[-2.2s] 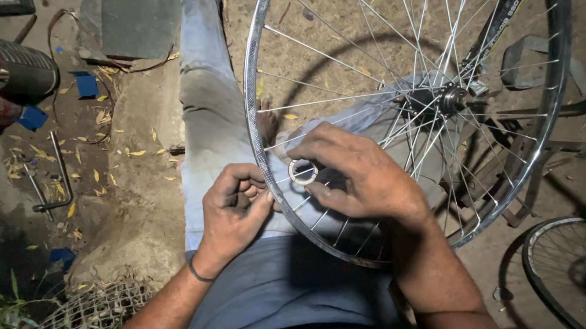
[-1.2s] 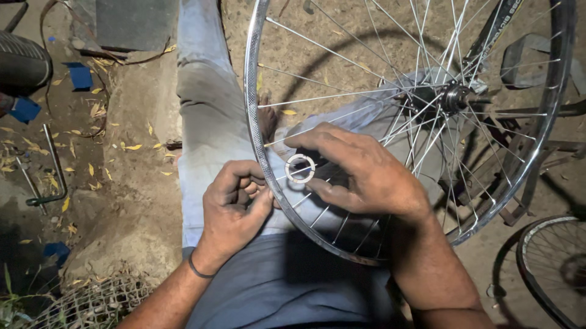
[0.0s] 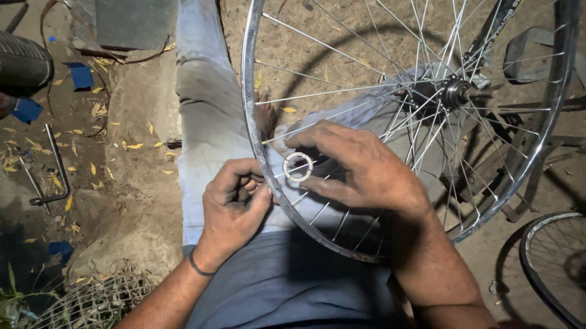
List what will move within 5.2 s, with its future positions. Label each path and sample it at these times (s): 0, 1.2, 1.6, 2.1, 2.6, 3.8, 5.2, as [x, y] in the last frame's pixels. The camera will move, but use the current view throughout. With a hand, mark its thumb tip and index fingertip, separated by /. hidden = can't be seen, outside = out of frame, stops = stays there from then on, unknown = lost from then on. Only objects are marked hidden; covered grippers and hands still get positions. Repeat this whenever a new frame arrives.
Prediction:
silver spoked bicycle wheel without tire: [440, 95] [441, 97] [440, 95] [443, 96] [440, 103] [450, 102] [451, 97]
ring-shaped metal spoke wrench: [298, 166] [300, 166] [299, 163] [327, 144] [370, 86] [369, 90] [371, 82]
left hand: [271, 186]/[265, 169] [272, 188]/[265, 173] [270, 184]/[267, 175] [291, 210]/[269, 171] [260, 116]/[260, 98] [268, 140]/[264, 129] [263, 132]/[256, 121]
right hand: [302, 190]/[290, 143] [297, 185]/[285, 144] [301, 185]/[289, 142] [331, 162]/[320, 126] [365, 93]/[366, 63] [361, 103]/[365, 76] [364, 93]/[368, 64]

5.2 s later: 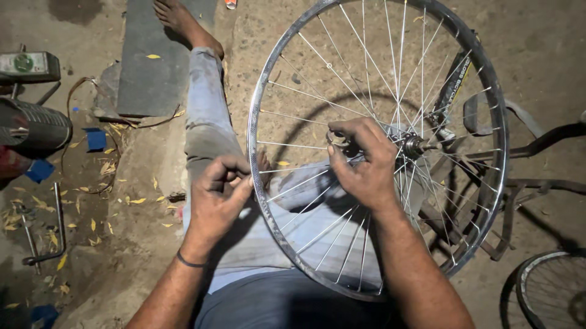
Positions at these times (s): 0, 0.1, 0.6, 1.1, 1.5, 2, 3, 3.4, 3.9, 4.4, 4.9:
ring-shaped metal spoke wrench: [339, 138] [340, 134] [342, 148] [348, 149] [336, 138] [334, 138] [277, 169] [268, 167] [266, 170] [274, 168] [272, 168]
left hand: [255, 180]/[250, 171] [255, 178]/[251, 170] [242, 186]/[242, 174] [245, 184]/[242, 171] [251, 179]/[246, 169] [251, 181]/[246, 169] [257, 198]/[249, 176] stops
right hand: [335, 146]/[335, 125] [335, 146]/[335, 124] [338, 156]/[339, 133] [338, 155]/[341, 131] [331, 147]/[332, 126] [330, 149]/[331, 128] [271, 186]/[275, 152] [270, 173]/[262, 156] [273, 184]/[270, 158] [265, 181]/[285, 158] [262, 184]/[281, 162]

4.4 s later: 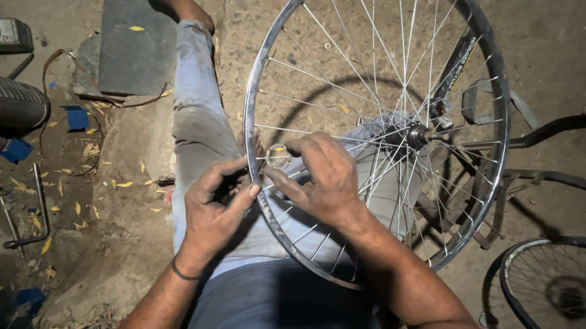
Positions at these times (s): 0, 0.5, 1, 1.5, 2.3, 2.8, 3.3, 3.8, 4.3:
ring-shaped metal spoke wrench: [278, 156] [276, 156] [262, 157] [266, 158] [270, 158] [271, 159] [273, 160] [265, 155] [284, 141]
left hand: [256, 188]/[247, 161] [256, 187]/[248, 160] [256, 185]/[244, 160] [254, 186]/[244, 160] [255, 186]/[245, 159] [255, 186]/[244, 160] [255, 187]/[245, 160] [248, 186]/[243, 158] [257, 192]/[249, 179]
right hand: [268, 170]/[290, 146] [264, 173]/[285, 150] [270, 166]/[260, 148] [269, 175]/[263, 146] [267, 167]/[271, 146] [271, 166]/[274, 144] [270, 169]/[277, 145] [272, 170]/[275, 155] [285, 156]/[289, 141]

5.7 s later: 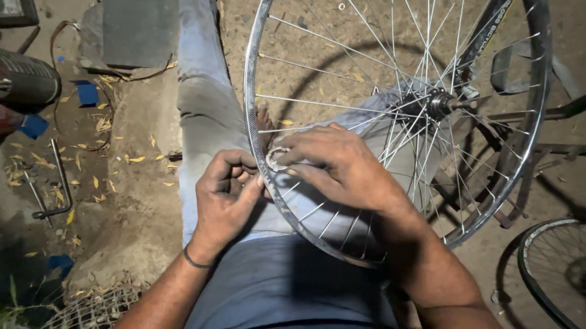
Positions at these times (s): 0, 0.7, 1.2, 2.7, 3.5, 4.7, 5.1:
ring-shaped metal spoke wrench: [277, 159] [276, 163] [279, 164] [277, 162] [278, 162] [291, 173] [290, 174]
left hand: [263, 177]/[254, 163] [262, 176]/[254, 160] [262, 178]/[256, 162] [260, 178]/[254, 166] [270, 191]/[256, 163] [271, 190]/[264, 177] [272, 191]/[269, 183]
right hand: [288, 174]/[280, 152] [279, 170]/[276, 145] [282, 173]/[281, 148] [287, 186]/[286, 160] [289, 179]/[291, 164] [300, 182]/[290, 167] [302, 180]/[290, 165]

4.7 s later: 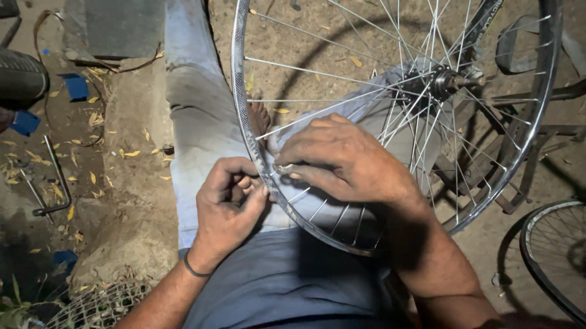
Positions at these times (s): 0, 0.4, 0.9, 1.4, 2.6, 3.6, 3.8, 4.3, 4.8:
right hand: [294, 177]/[283, 161] [296, 175]/[283, 160] [285, 177]/[281, 152] [293, 179]/[293, 163] [280, 185]/[304, 147] [280, 184]/[302, 147] [284, 186]/[290, 151] [279, 175]/[275, 149] [283, 174]/[280, 153]

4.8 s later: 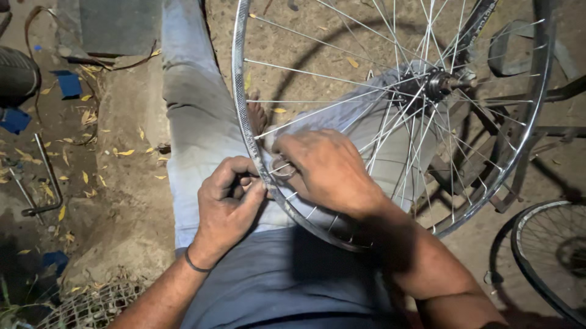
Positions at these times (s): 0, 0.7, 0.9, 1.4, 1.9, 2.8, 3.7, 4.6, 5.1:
left hand: [267, 180]/[262, 170] [267, 185]/[263, 175] [267, 183]/[264, 175] [263, 180]/[261, 173] [263, 179]/[259, 171] [263, 179]/[258, 170] [263, 179]/[258, 171] [261, 178]/[258, 169] [277, 194]/[258, 164]
right hand: [282, 171]/[279, 150] [295, 177]/[288, 151] [289, 178]/[281, 155] [285, 172]/[277, 148] [283, 174]/[280, 156] [281, 168]/[279, 148] [286, 182]/[282, 147] [294, 185]/[286, 157] [285, 182]/[288, 170]

